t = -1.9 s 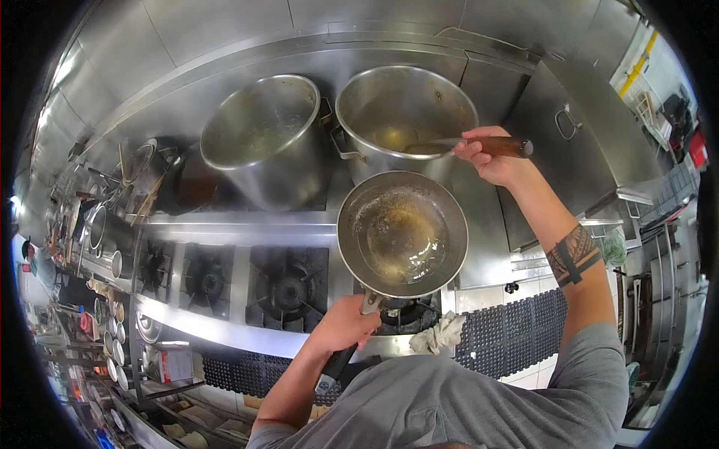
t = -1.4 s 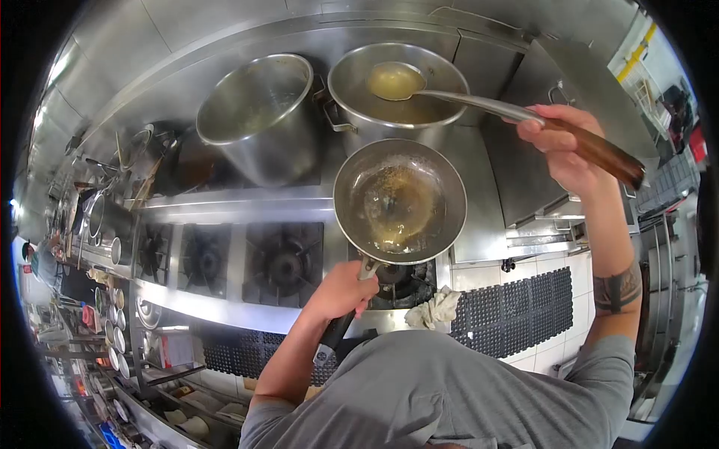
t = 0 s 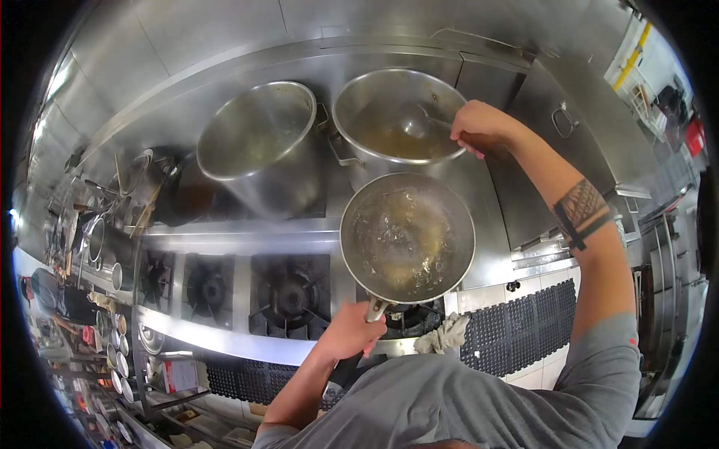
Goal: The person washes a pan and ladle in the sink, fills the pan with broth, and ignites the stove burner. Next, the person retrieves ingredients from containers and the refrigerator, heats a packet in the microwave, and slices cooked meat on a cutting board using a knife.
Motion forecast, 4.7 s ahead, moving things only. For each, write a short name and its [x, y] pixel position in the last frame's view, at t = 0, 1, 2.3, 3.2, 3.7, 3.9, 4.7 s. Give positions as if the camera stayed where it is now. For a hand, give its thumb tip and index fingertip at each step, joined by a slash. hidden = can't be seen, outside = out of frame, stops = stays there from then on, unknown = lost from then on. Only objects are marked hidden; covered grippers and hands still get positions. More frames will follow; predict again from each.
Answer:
metal frying pan with black handle: [408, 238] [409, 238] [410, 238] [411, 240] [406, 253] [403, 280] [405, 300]
steel ladle with wooden handle: [440, 123] [486, 128] [443, 127] [457, 119] [530, 234] [501, 305] [453, 316]
left hand: [384, 326]/[380, 325] [387, 327]/[383, 327] [386, 321]/[381, 323] [389, 323]/[385, 324] [385, 335]/[381, 335] [386, 351]/[380, 355] [421, 354]/[412, 361]
right hand: [454, 132]/[462, 134] [538, 126]/[505, 138] [460, 135]/[463, 138] [495, 111]/[468, 125] [595, 256]/[547, 264] [555, 332]/[521, 330] [461, 365]/[462, 357]

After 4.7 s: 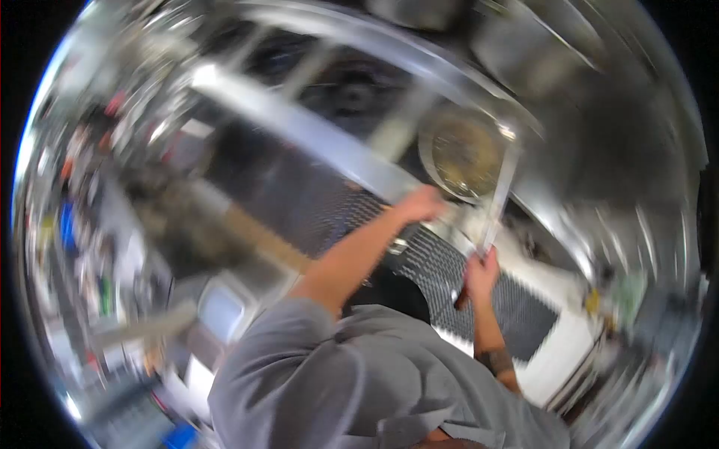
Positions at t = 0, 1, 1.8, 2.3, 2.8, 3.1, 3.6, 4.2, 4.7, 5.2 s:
metal frying pan with black handle: [463, 155] [470, 154] [470, 154] [470, 154] [470, 154] [459, 157] [443, 168] stops
steel ladle with wooden handle: [500, 196] [386, 125] stops
red and yellow long lighter: hidden [92, 357] [322, 325] [467, 249] [463, 207] [458, 209] [460, 203] [391, 291] [179, 375] [88, 366]
left hand: [449, 207]/[433, 213] [92, 356]/[97, 365] [310, 335]/[313, 325] [369, 181]/[360, 177] [390, 220]/[399, 229] [401, 247]/[401, 233] [264, 332]/[262, 334] [286, 343]/[291, 345] [174, 377]/[178, 370] [85, 371]/[94, 372]
right hand: [474, 253]/[480, 245] [317, 201]/[317, 190] [312, 299]/[307, 302] [461, 261]/[463, 251] [464, 202]/[464, 210] [456, 202]/[457, 207] [457, 202]/[465, 210] [390, 299]/[394, 289] [201, 371]/[183, 364] [203, 337]/[202, 326]

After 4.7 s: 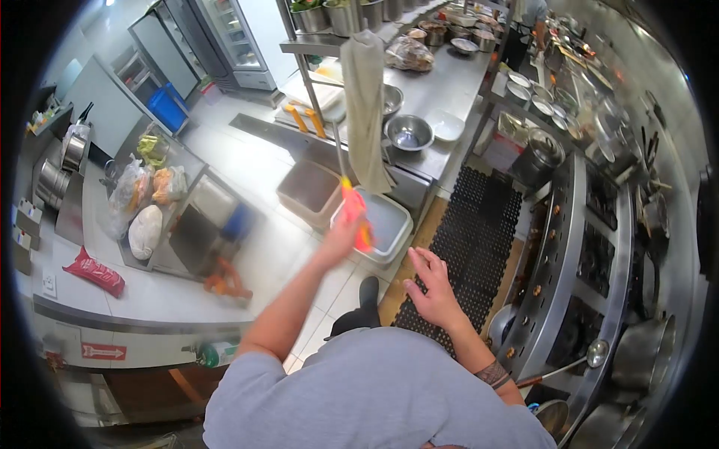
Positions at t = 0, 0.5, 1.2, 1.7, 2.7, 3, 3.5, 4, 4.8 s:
red and yellow long lighter: [353, 205] [318, 19] [309, 31] stops
clear plastic food container: [312, 90] [312, 90] [312, 90] [312, 90] [302, 86] [301, 79] [297, 50] [302, 60] [298, 76]
clear plastic lid: [312, 88] [312, 88] [312, 88] [312, 88] [313, 94] [314, 92] [329, 59] [374, 79] [374, 79]
left hand: [362, 209]/[364, 209] [315, 11]/[307, 26] [269, 78]/[262, 79] [277, 81]/[278, 82] [296, 74]/[291, 78] [301, 65]/[295, 64] [323, 29]/[324, 31] [339, 50]/[341, 51] [322, 68]/[326, 68]
right hand: [410, 281]/[413, 250] [400, 243]/[406, 235] [359, 207]/[362, 208] [276, 159]/[284, 156] [320, 87]/[336, 92] [324, 91]/[335, 99] [324, 73]/[329, 77] [317, 79]/[320, 76] [301, 89]/[309, 86]

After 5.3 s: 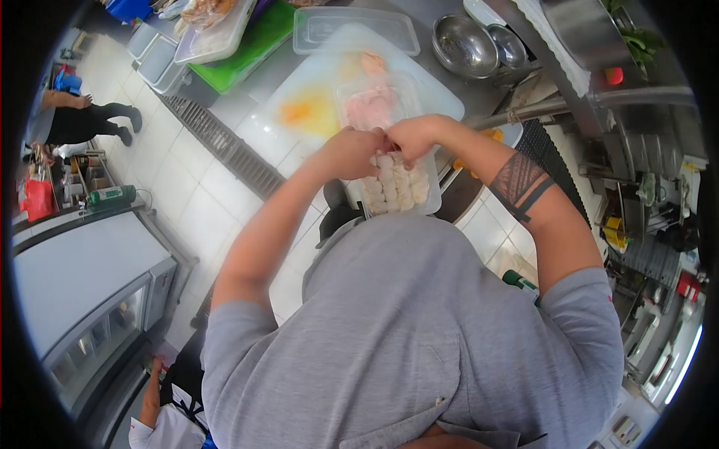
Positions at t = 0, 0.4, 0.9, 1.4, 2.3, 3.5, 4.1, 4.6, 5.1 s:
bunch of white dumplings: [416, 174] [416, 170] [416, 156] [423, 157] [448, 149] [627, 229] [643, 164] [646, 111] [648, 112]
left hand: [376, 170]/[379, 145] [373, 171]/[383, 154] [396, 170]/[393, 146] [414, 184]/[409, 146] [440, 169]/[431, 146] [609, 222]/[608, 221] [627, 161]/[625, 159] [631, 106]/[631, 102] [664, 98]/[663, 90]
right hand: [408, 166]/[396, 155] [415, 168]/[397, 156] [422, 170]/[405, 155] [424, 159]/[419, 137] [456, 149]/[458, 138] [614, 227]/[612, 222] [630, 167]/[629, 165] [629, 106]/[628, 105] [677, 113]/[679, 112]

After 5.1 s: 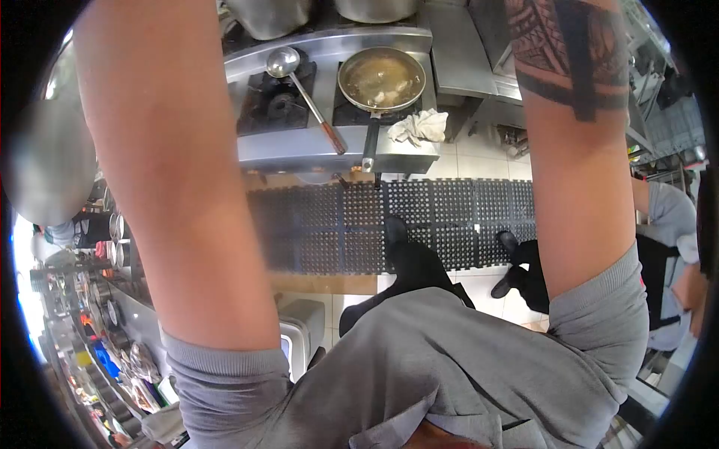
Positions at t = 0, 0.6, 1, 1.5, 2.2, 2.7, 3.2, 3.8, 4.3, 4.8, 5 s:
clear plastic food container: [214, 436] [214, 436] [214, 436] [214, 436] [214, 436] [214, 436] [214, 436] [211, 441] [198, 443] hidden hidden
clear plastic lid: [174, 396] [174, 396] [174, 396] [174, 396] [174, 396] [174, 396] [174, 396] [173, 389] [195, 405] hidden hidden
left hand: outside [326, 442]/[326, 443] outside [330, 448]/[332, 445] outside/[360, 448] outside outside outside outside/[203, 445] outside outside
right hand: outside [404, 354]/[405, 347] [272, 442]/[268, 434] outside [292, 448]/[294, 444] outside [200, 448]/[196, 443] [178, 388]/[181, 385] [174, 391]/[179, 387] outside outside

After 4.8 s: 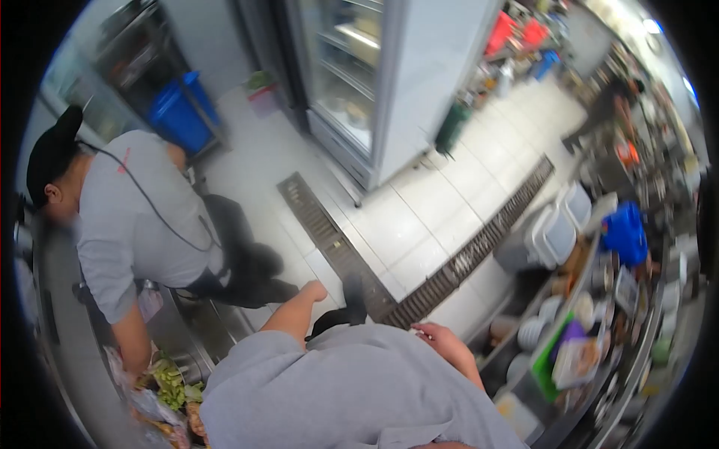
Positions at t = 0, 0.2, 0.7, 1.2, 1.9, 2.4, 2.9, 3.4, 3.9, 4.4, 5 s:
gray refrigerator door: hidden hidden hidden [217, 13] [222, 1] [214, 18] [200, 48] [211, 40] stops
left hand: [321, 292]/[319, 291] [304, 270]/[303, 272] [275, 140]/[273, 145] [215, 149]/[215, 156] outside [208, 28]/[207, 28] [208, 68]/[206, 69] [238, 50]/[236, 49] [252, 26]/[254, 24] [252, 23]/[252, 21] [254, 30]/[252, 28]
right hand: [417, 335]/[416, 324] [405, 271]/[410, 260] [319, 139]/[323, 137] [247, 68]/[250, 69] [238, 46]/[240, 48] [243, 47]/[246, 50] [241, 46]/[246, 46] [248, 31]/[254, 25] [258, 35]/[264, 33] [255, 26]/[254, 26] [257, 29]/[256, 29]

